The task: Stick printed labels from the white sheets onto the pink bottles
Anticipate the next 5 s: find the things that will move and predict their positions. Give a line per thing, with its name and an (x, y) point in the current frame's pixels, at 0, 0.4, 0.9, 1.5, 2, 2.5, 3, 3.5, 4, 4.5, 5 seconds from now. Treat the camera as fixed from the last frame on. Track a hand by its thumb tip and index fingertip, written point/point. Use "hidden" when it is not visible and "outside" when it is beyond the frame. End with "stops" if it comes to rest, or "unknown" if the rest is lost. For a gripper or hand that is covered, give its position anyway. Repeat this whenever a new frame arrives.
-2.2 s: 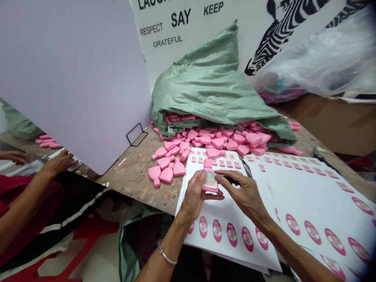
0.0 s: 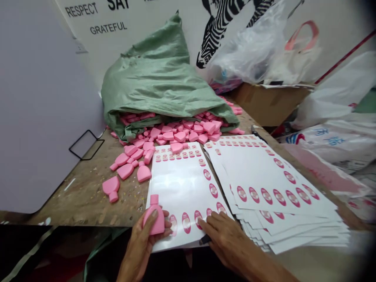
pink bottle: (154, 219) (137, 226) (157, 222) (179, 201) (184, 193) (185, 193) (183, 194) (181, 198) (180, 198) (177, 207) outside
black tweezers: (205, 239) (232, 229) (231, 208) (231, 193) (210, 187) (209, 185) (217, 184) (208, 193) (207, 195) (197, 186) (146, 171)
white label sheet: (183, 190) (200, 192) (225, 185) (250, 179) stops
pale green label: hidden hidden (197, 190) (197, 190) (197, 190) (197, 190) (199, 186) (188, 199) (184, 200) (185, 207) hidden
left hand: (158, 210)/(163, 211) (144, 216)/(148, 212) (160, 207)/(167, 209) (183, 193)/(187, 196) (187, 187)/(191, 189) (187, 187)/(192, 190) (186, 188)/(191, 188) (171, 187)/(194, 192) (170, 188)/(192, 192) (197, 215)/(195, 201) (125, 276)/(123, 256)
right hand: (215, 238)/(198, 224) (239, 215)/(222, 209) unknown

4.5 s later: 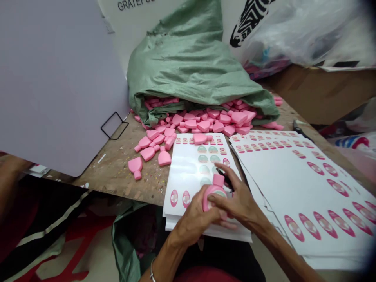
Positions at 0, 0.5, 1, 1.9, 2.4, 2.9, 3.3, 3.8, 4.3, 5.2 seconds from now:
pink bottle: (214, 196) (138, 245) hidden hidden hidden hidden hidden hidden hidden hidden
pink bottle: (164, 158) (164, 159) (172, 166) (191, 183) (189, 182) (196, 189) (195, 189) (193, 192) (189, 195) (193, 195)
black tweezers: (225, 178) (166, 155) (213, 163) (217, 181) (220, 182) (219, 185) (214, 186) (218, 177) (210, 176) (213, 190)
pale green label: hidden hidden (204, 182) (204, 182) (204, 184) (199, 188) (195, 191) (194, 193) (190, 197) (194, 197)
left hand: (227, 207)/(224, 192) (147, 243)/(145, 226) (167, 154)/(159, 150) (201, 184)/(194, 172) (195, 177)/(188, 168) (181, 175)/(196, 175) (181, 176)/(194, 175) (200, 196)/(197, 178) (176, 180)/(194, 182) (183, 182)/(197, 180)
right hand: (211, 193)/(218, 164) (161, 163)/(169, 156) (208, 163)/(208, 160) (214, 179)/(215, 182) (212, 181)/(218, 183) (207, 183)/(203, 178) (203, 186)/(200, 182) (202, 187)/(208, 167) (203, 176)/(203, 169) (211, 188)/(208, 187)

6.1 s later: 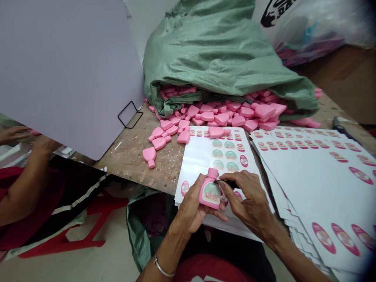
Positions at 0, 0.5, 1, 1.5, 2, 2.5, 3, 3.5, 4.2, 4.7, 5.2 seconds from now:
pink bottle: (210, 191) (211, 199) (210, 192) (213, 194) (212, 193) (211, 191) (212, 195) (212, 195) (211, 192) (210, 193) (210, 189)
black tweezers: (228, 183) (230, 189) (231, 179) (251, 186) stops
pale green label: (211, 193) (211, 201) (210, 194) (213, 195) (213, 198) (216, 193) (217, 198) (222, 192) (216, 198) (215, 198) (216, 195)
left hand: (202, 174)/(221, 184) (206, 179)/(223, 193) (203, 175)/(217, 182) (208, 178)/(223, 185) (210, 177)/(224, 182) (206, 172)/(222, 191) (209, 176)/(225, 195) (204, 175)/(224, 185) (201, 174)/(223, 178) (199, 174)/(220, 175) (208, 181)/(210, 171)
right hand: (222, 184)/(220, 181) (219, 190)/(223, 191) (237, 178)/(232, 169) (221, 193)/(216, 188) (223, 191)/(225, 198) (225, 188)/(224, 192) (221, 192)/(222, 193) (224, 189)/(229, 186) (217, 195)/(222, 193) stops

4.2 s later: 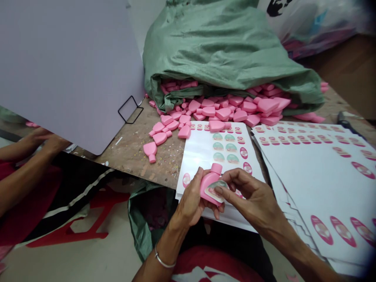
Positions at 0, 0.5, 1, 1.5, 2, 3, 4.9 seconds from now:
pink bottle: (211, 186) (211, 186) (210, 183) (205, 183) (210, 189) (218, 202) hidden
black tweezers: (252, 179) (252, 179) (252, 179) (252, 179) (252, 179) hidden (232, 178)
pale green label: (216, 190) (215, 190) (216, 187) (213, 190) (211, 192) (220, 203) hidden
left hand: (202, 168)/(223, 172) (200, 168)/(220, 169) (209, 174)/(211, 164) (214, 192)/(214, 168) (217, 196)/(221, 182) (236, 219)/(234, 200) (157, 214)/(160, 218)
right hand: (217, 187)/(222, 185) (217, 186)/(220, 185) (217, 185)/(219, 186) (216, 187)/(217, 188) (249, 166)/(248, 145) (221, 178)/(212, 178) (235, 169)/(232, 162)

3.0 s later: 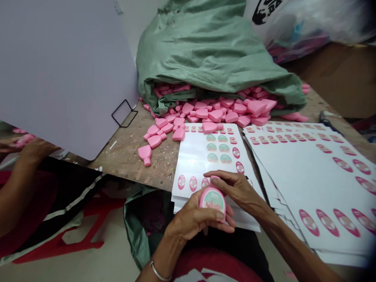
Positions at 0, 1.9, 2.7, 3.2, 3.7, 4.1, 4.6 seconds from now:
pink bottle: (145, 154) (145, 154) (145, 158) (198, 155) (205, 153) (203, 154) (208, 157)
black tweezers: hidden (225, 178) (230, 167) (225, 154) (225, 155) (243, 148) (233, 157)
pale green label: (213, 157) (213, 157) (213, 157) (213, 157) (214, 155) (224, 149) (210, 158)
left hand: (228, 217)/(227, 199) (153, 217)/(156, 222) (142, 162)/(142, 156) (209, 154)/(205, 152) (212, 150)/(210, 151) (196, 144)/(208, 151) (197, 146)/(216, 152)
right hand: (214, 179)/(206, 178) (228, 169)/(225, 162) (229, 171)/(229, 168) (225, 153)/(225, 155) (220, 155)/(223, 157) (229, 148)/(228, 144) (218, 154)/(215, 151)

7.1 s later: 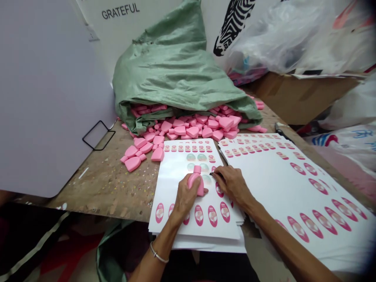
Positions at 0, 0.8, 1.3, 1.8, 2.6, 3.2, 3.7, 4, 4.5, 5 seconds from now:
pink bottle: (196, 183) (196, 183) (194, 182) (194, 185) (192, 185) (194, 187) (194, 187) (194, 187) (193, 187) (192, 189)
black tweezers: (216, 175) (214, 175) (228, 171) (219, 183) (215, 183) (218, 184) (228, 179) (220, 183) (216, 185) (215, 185)
pale green label: (206, 179) (206, 179) (210, 176) (196, 189) (193, 189) (194, 191) (205, 183) (195, 194) (192, 194) (192, 194)
left hand: (201, 175)/(202, 177) (201, 175)/(201, 177) (191, 171)/(199, 176) (183, 172)/(200, 176) (197, 181)/(201, 177) (183, 173)/(203, 178) (180, 173)/(198, 176) (179, 174)/(199, 174) (178, 173)/(199, 173) (198, 186)/(201, 177)
right hand: (214, 174)/(215, 175) (212, 176)/(214, 175) (216, 170)/(216, 162) (204, 182)/(200, 177) (204, 182)/(200, 177) (204, 184)/(201, 177) (214, 179)/(210, 174) (206, 186)/(203, 177) (204, 187)/(200, 178) (203, 186)/(200, 178)

